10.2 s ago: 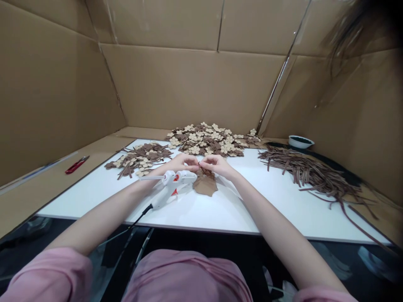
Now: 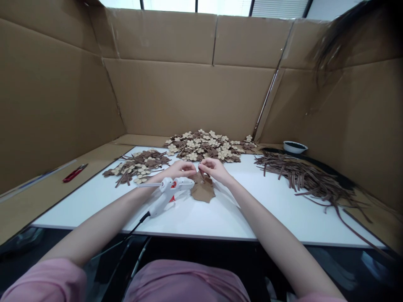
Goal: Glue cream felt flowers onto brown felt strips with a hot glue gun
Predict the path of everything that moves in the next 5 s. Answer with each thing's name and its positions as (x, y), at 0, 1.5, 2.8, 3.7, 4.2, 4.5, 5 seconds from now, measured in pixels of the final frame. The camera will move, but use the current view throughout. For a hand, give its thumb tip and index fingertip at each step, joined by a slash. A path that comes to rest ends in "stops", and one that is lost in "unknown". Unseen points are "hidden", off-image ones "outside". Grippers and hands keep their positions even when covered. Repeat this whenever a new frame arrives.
brown felt strip: (201, 173) (197, 167) stops
left hand: (198, 172)/(196, 174) (196, 160)/(196, 162) (195, 163)/(192, 159) (192, 161)/(190, 159) stops
right hand: (198, 166)/(201, 170) (197, 167)/(197, 167) (197, 169)/(200, 164) (198, 175)/(200, 167) (198, 165)/(201, 166) (198, 169)/(200, 167) (198, 175)/(200, 168)

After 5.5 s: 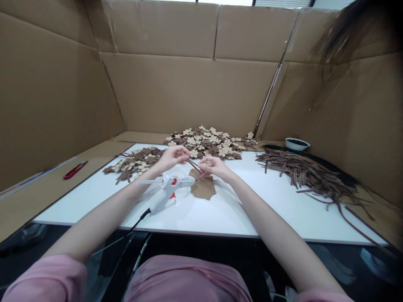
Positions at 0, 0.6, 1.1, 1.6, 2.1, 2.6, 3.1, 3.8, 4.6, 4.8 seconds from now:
brown felt strip: (196, 165) (195, 166) (195, 166) (196, 166) (199, 170) (202, 172) stops
cream felt flower: hidden hidden hidden hidden hidden (179, 160) (180, 161) (181, 164) (190, 161) (192, 161)
left hand: (191, 158)/(189, 156) (191, 159)/(189, 156) (191, 158)/(189, 156) (191, 158)/(189, 157) (199, 163)/(196, 162) (184, 151)/(182, 151) (186, 161)/(186, 159) (186, 164)/(184, 163) (195, 166)/(194, 161) (195, 167)/(196, 161)

